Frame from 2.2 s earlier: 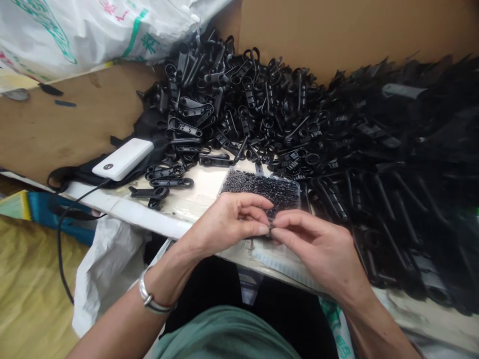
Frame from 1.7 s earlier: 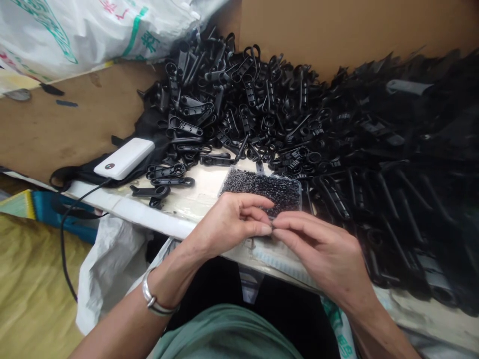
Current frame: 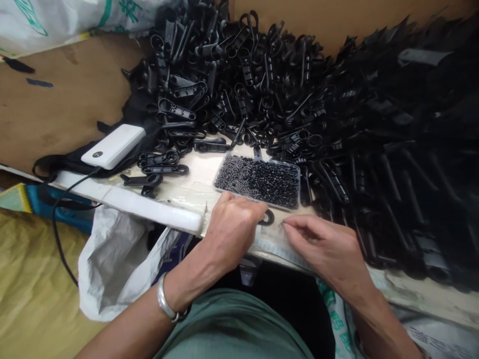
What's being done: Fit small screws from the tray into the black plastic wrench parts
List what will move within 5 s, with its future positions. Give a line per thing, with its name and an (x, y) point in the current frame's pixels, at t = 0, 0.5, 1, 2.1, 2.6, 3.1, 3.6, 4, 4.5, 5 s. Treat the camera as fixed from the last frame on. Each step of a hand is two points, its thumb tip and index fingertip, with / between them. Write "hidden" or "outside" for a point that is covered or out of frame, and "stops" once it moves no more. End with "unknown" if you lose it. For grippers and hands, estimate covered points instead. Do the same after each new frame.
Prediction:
black plastic wrench part: (263, 216) (269, 217) (269, 215) (263, 223) (259, 224) (256, 226) (260, 219) (263, 222) (274, 227) (272, 224)
left hand: (259, 213)/(259, 222) (257, 217)/(263, 227) (257, 217)/(269, 225) (253, 231)/(267, 225) (253, 233)/(263, 223) (253, 233)/(263, 224) (251, 232)/(264, 233) (242, 235)/(267, 235) (253, 242)/(282, 238) (252, 244)/(282, 236)
right hand: (291, 226)/(286, 227) (283, 225)/(276, 230) (282, 225)/(276, 229) (281, 227)/(277, 228) (275, 234)/(275, 244) (274, 227)/(274, 236) (272, 226)/(273, 235) (293, 219)/(294, 222) (295, 226)/(287, 213) (292, 225)/(283, 211)

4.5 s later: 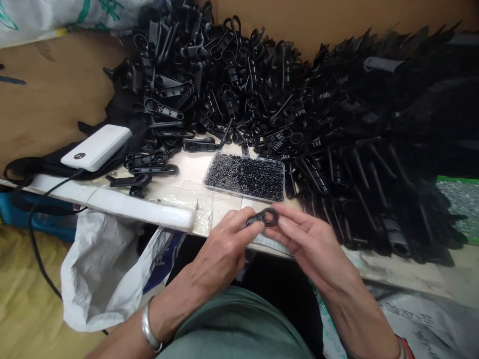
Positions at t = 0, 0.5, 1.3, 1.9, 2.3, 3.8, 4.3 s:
black plastic wrench part: (260, 218) (259, 216) (337, 162) hidden hidden (329, 174) (329, 174)
black plastic wrench part: (204, 141) (204, 141) (204, 141) (199, 138) (185, 143) (243, 214) (243, 213)
black plastic wrench part: (201, 147) (201, 147) (201, 147) (204, 148) (192, 152) (173, 183) (173, 183)
left hand: (242, 234)/(268, 229) (241, 236)/(268, 226) (208, 203)/(219, 198) (199, 143)/(195, 141) (177, 152)/(183, 149) (235, 218)/(241, 217) (233, 218)/(243, 211)
right hand: (279, 216)/(273, 205) (277, 215)/(269, 204) (351, 151)/(329, 141) unknown

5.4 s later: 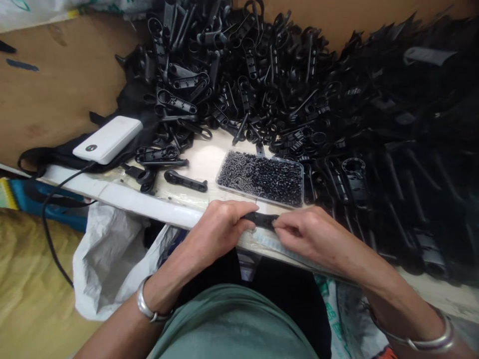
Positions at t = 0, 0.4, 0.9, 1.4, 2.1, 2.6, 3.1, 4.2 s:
black plastic wrench part: (258, 219) (267, 215) (271, 217) stops
left hand: (251, 223)/(260, 217) (259, 225)/(266, 220) (249, 180)/(251, 191) (258, 181)/(257, 191) (287, 187)/(284, 185) (291, 193)/(291, 195) (289, 194)/(286, 194) (296, 198)/(296, 198)
right hand: (284, 229)/(297, 243) (301, 201)/(291, 199) (282, 186)/(286, 196) (280, 186)/(279, 193) (297, 190)/(291, 188) (292, 194)/(291, 189) (290, 195)/(291, 190) (299, 200)/(297, 193)

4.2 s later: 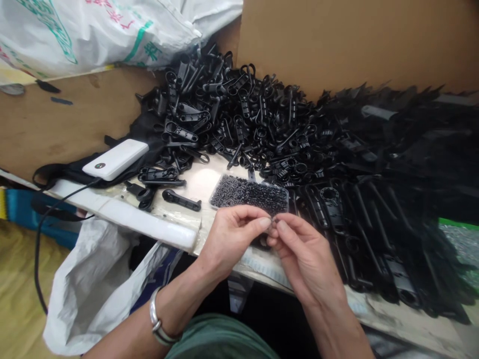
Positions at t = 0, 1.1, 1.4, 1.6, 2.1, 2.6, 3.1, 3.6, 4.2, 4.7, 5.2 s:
black plastic wrench part: (259, 240) (259, 240) (259, 240) (249, 239) (252, 243) (251, 243) (249, 242) (249, 241) (254, 241) (271, 252) (268, 254)
left hand: (275, 221)/(275, 221) (271, 228)/(280, 234) (269, 231)/(274, 237) (243, 241)/(245, 237) (240, 251)/(245, 250) (239, 249)/(247, 247) (238, 255)/(261, 255) (238, 253)/(258, 259) (234, 255)/(257, 260) (240, 267)/(276, 258) (250, 269)/(279, 260)
right hand: (278, 223)/(278, 217) (274, 230)/(274, 228) (278, 229)/(277, 228) (285, 239)/(282, 238) (271, 248)/(269, 251) (265, 250)/(266, 261) (270, 248)/(265, 246) (269, 246)/(274, 260) (273, 244)/(277, 259) (292, 257)/(281, 241) (287, 252)/(279, 236)

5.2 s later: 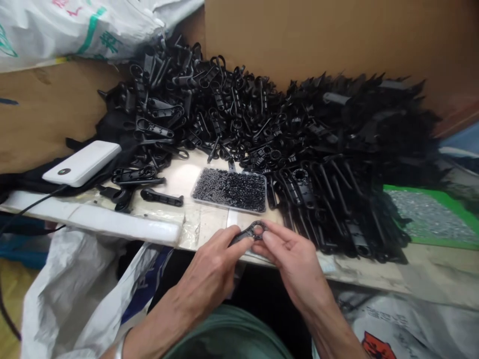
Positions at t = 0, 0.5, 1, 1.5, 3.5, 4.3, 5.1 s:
black plastic wrench part: (248, 233) (315, 181) hidden hidden hidden hidden hidden
black plastic wrench part: (162, 198) (162, 198) (159, 201) (166, 184) hidden (217, 222) (217, 222)
left hand: (234, 251)/(259, 238) (172, 213)/(180, 196) (151, 203)/(161, 202) (166, 190)/(173, 189) unknown
right hand: (264, 229)/(259, 218) (324, 164)/(312, 156) unknown

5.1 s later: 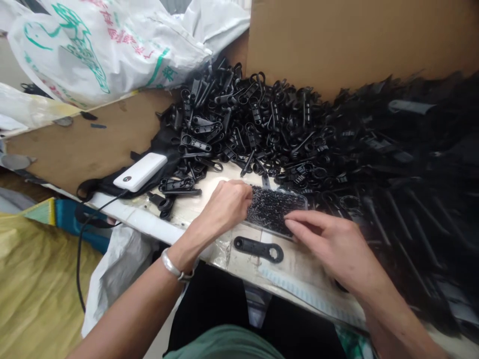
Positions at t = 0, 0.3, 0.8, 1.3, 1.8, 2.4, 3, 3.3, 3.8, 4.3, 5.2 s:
left hand: (246, 199)/(247, 207) (256, 204)/(253, 201) (270, 222)/(261, 213) (279, 233)/(270, 227) (275, 222)/(267, 221) (277, 223)/(268, 221) (277, 223)/(268, 220) (287, 228)/(277, 224) (291, 235)/(284, 230) (273, 238)/(291, 239) (251, 258)/(260, 255)
right hand: (288, 221)/(282, 221) (276, 222)/(278, 222) (281, 223)/(276, 222) (288, 228)/(287, 222) (281, 226)/(283, 220) (285, 224)/(280, 219) (290, 225)/(289, 215) (296, 231)/(297, 219) (295, 236)/(299, 229) (290, 238)/(290, 232) (291, 260)/(288, 260)

